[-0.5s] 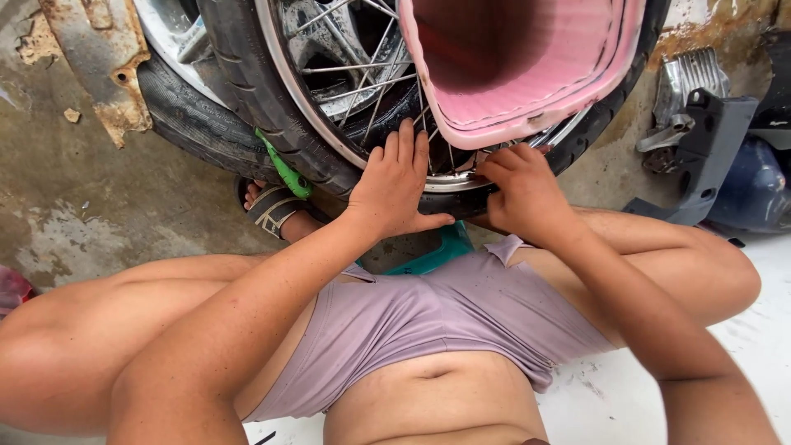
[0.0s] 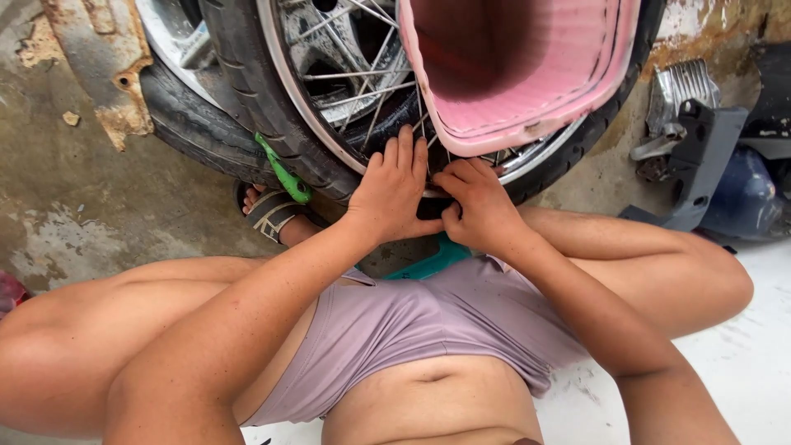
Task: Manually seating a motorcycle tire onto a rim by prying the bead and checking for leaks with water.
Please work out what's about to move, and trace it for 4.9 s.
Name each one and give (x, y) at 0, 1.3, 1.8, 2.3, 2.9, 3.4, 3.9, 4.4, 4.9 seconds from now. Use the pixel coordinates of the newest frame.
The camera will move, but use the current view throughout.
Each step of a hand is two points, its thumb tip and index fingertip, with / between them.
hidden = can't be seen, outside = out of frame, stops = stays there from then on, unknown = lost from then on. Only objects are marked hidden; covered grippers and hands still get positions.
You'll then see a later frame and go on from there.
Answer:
small dark scrubbing pad: (434, 183) hidden (465, 184) (497, 174) (495, 174) (496, 174) (496, 174) (501, 170) (477, 178)
right hand: (453, 206)/(434, 186) (491, 189)/(478, 180) (479, 191)/(466, 185) (509, 184)/(501, 177) (506, 181)/(496, 174) (484, 193)/(485, 188) (500, 180)/(503, 177) (506, 176)/(507, 173) (479, 182)/(472, 179)

